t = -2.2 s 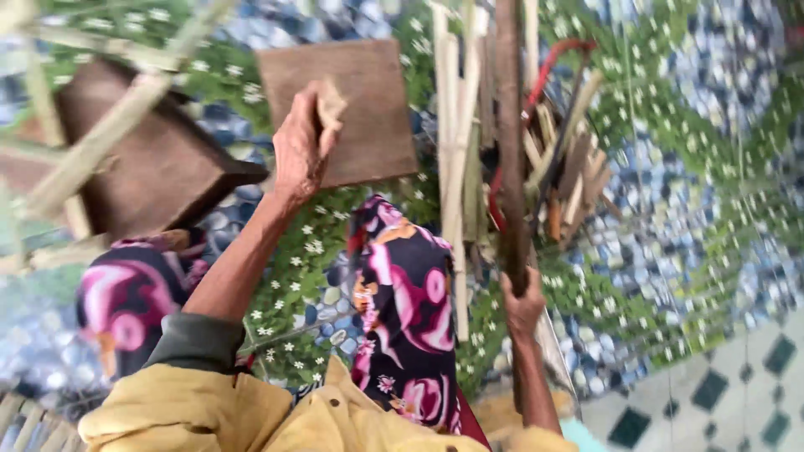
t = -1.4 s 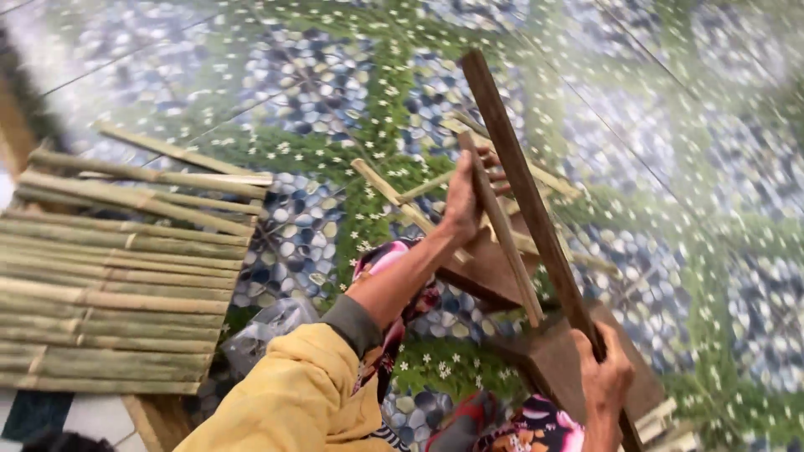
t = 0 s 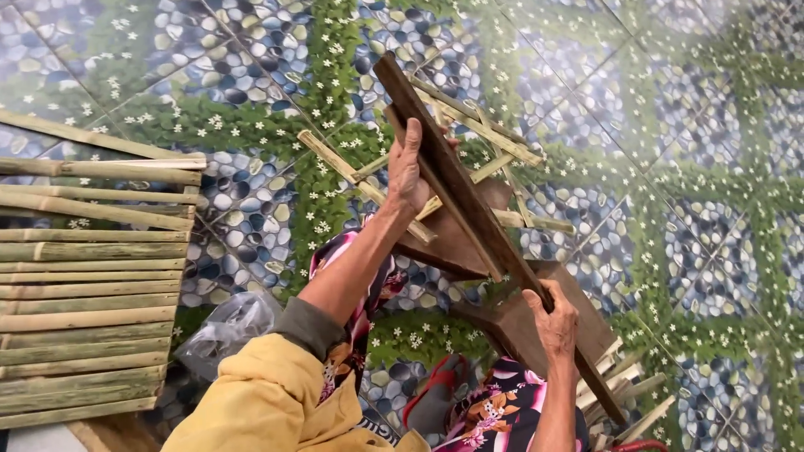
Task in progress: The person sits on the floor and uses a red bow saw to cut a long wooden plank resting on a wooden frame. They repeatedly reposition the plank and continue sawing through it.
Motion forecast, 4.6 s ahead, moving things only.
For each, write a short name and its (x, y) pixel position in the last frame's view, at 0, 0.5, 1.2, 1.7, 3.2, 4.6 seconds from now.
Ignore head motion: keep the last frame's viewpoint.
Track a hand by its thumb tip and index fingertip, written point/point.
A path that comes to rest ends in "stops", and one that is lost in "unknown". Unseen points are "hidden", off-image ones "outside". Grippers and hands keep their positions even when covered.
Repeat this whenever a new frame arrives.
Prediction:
long dark wooden plank: (500, 241) (516, 258) (516, 259) (517, 260) (518, 281) (532, 267)
short light brown wooden slat: (446, 198) (446, 190) (443, 188) (442, 183) (440, 206) (505, 219)
left hand: (413, 120)/(426, 126) (411, 116)/(425, 122) (407, 112)/(427, 122) (410, 110)/(430, 120) (404, 132)/(414, 149) (464, 163)/(483, 100)
right hand: (526, 290)/(537, 284) (538, 305)/(555, 297) (542, 305)/(558, 298) (542, 308)/(555, 304) (496, 279)/(520, 264) (541, 307)/(530, 293)

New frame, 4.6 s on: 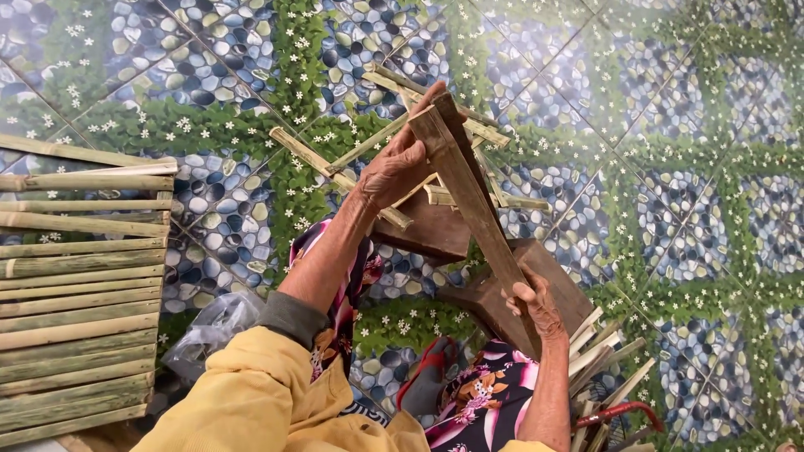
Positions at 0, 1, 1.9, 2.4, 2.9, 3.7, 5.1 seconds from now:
long dark wooden plank: (500, 245) (509, 276) (493, 257) (493, 269) (498, 274) (502, 267) (539, 250)
short light brown wooden slat: (471, 201) (465, 199) (419, 205) (417, 222) (422, 230) (424, 227) (432, 230)
left hand: (421, 148)/(437, 86) (424, 130)/(430, 100) (473, 285)/(503, 248) (468, 281)/(487, 258) (472, 285)/(485, 258) (481, 282)/(489, 251) (502, 262)/(513, 226)
right hand: (514, 284)/(504, 272) (503, 283)/(497, 268) (486, 278)/(497, 260) (488, 290)/(497, 271) (487, 294)/(503, 264) (510, 279)/(510, 261) (522, 244)/(513, 254)

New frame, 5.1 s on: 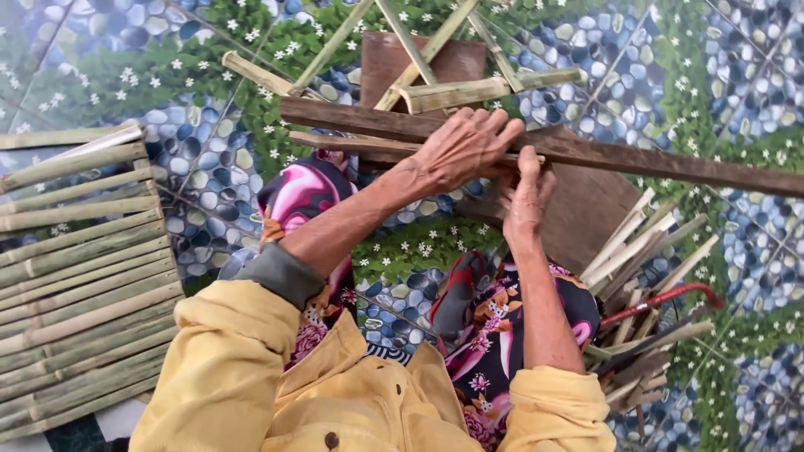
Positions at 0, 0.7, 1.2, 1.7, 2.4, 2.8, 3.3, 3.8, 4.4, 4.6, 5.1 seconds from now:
long dark wooden plank: (553, 149) (543, 146) (548, 152) (550, 162) (553, 157) (574, 110) (452, 62) (406, 56) (385, 21) (394, 28) (399, 64)
short light brown wooden slat: (412, 149) (409, 146) (408, 149) (406, 149) (412, 148) (436, 136) (442, 100) (429, 107) (423, 86) (428, 91) (420, 111)
left hand: (506, 173)/(514, 124) (522, 172)/(508, 131) (504, 198)/(503, 132) (488, 192)/(504, 135) (491, 171)/(510, 133) (517, 149)/(525, 100) (481, 53)/(465, 15) (410, 31)/outside (413, 16)/outside (415, 20)/outside (389, 25)/(377, 8)
right hand: (529, 146)/(521, 159) (535, 152)/(515, 173) (529, 156)/(507, 179) (521, 162)/(489, 171) (531, 162)/(503, 164) (501, 159)/(486, 155) (434, 200)/(439, 174) (420, 192)/(446, 165) (430, 187)/(448, 182) (431, 187)/(445, 178) (476, 174)/(460, 161)

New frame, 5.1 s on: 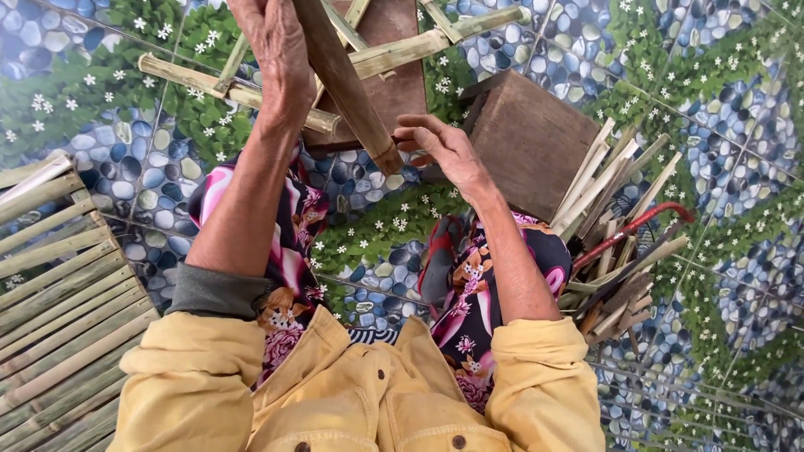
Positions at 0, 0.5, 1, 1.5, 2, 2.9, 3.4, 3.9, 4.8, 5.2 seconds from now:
long dark wooden plank: (305, 25) (288, 29) outside (483, 53) (546, 76) (534, 161) (530, 178) (552, 195) (562, 193) (560, 189)
short light brown wooden slat: (342, 75) (337, 82) (360, 80) (437, 145) (431, 130) (387, 130) (398, 141) (413, 159) (488, 176) (489, 174)
left hand: outside outside outside (476, 120)/(458, 84) (485, 132)/(474, 83) (462, 170)/(485, 126) (465, 165)/(494, 148) (469, 175)/(477, 170) (520, 186)/(530, 177) (522, 199)/(532, 178)
right hand: (416, 132)/(398, 122) (410, 144)/(395, 130) (421, 130)/(406, 116) (529, 100)/(509, 73) (507, 152)/(509, 150) (482, 166)/(505, 137) (492, 184)/(505, 164) (501, 186)/(499, 160) (527, 143)/(534, 128) (548, 146)/(552, 139)

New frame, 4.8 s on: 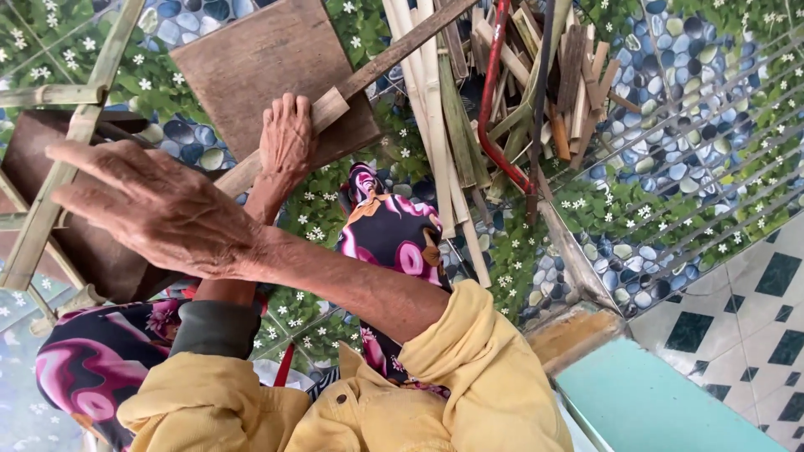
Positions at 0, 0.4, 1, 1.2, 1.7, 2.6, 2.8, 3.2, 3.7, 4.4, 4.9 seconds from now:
long dark wooden plank: (352, 85) (350, 81) (380, 81) (378, 78) (376, 70) (386, 69) (385, 70) (384, 73) (385, 71) stops
short light brown wooden slat: (266, 158) (264, 157) (292, 143) (287, 142) (284, 137) (284, 138) (284, 140) (282, 143) (286, 140) stops
red bow saw: (502, 69) (502, 69) (502, 69) (502, 69) (502, 69) (508, 56) (521, 62) (601, 48) (796, 88) (441, 77) (424, 92)
left hand: (309, 128)/(304, 111) (332, 131)/(307, 109) (344, 123)/(341, 102) (343, 122)/(334, 97) (339, 121)/(332, 95) (346, 125)/(338, 96) (346, 128)/(339, 95) (347, 126)/(338, 97) (348, 123)/(339, 96) (349, 120)/(339, 95) (350, 106)/(343, 88)
right hand: (90, 204)/(60, 194) (86, 199)/(71, 192) (122, 207)/(102, 212) (98, 211)/(90, 237) (514, 147)/(520, 146) (526, 210)/(539, 203) (543, 221)/(558, 217) (577, 229)/(587, 227) (570, 201)/(577, 197) (458, 259)/(465, 272) (463, 279)/(462, 271)

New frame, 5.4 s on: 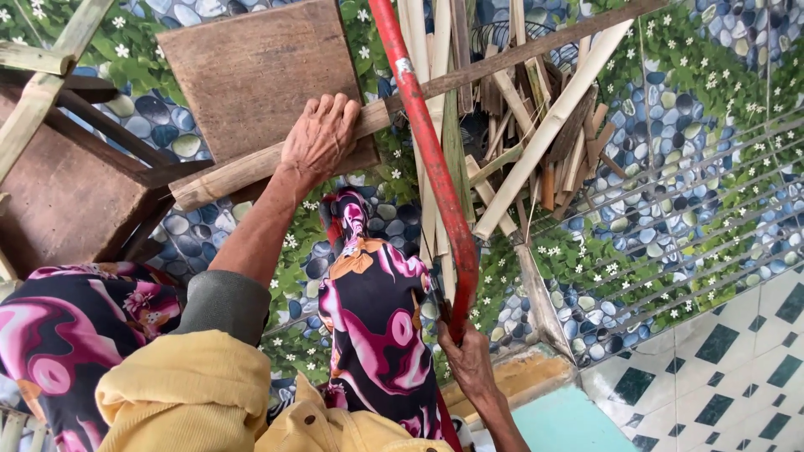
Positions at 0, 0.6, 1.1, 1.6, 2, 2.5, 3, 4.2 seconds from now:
red bow saw: (425, 132) (427, 97) (418, 67) (419, 76) (427, 54) (427, 91) (420, 54) (431, 76)
right hand: (440, 327)/(444, 330) (427, 284)/(425, 281) (405, 233)/(409, 237) (413, 245)/(420, 228) (405, 220)/(418, 198) (434, 283)/(439, 298) (404, 214)/(413, 232) (407, 234)/(419, 238)

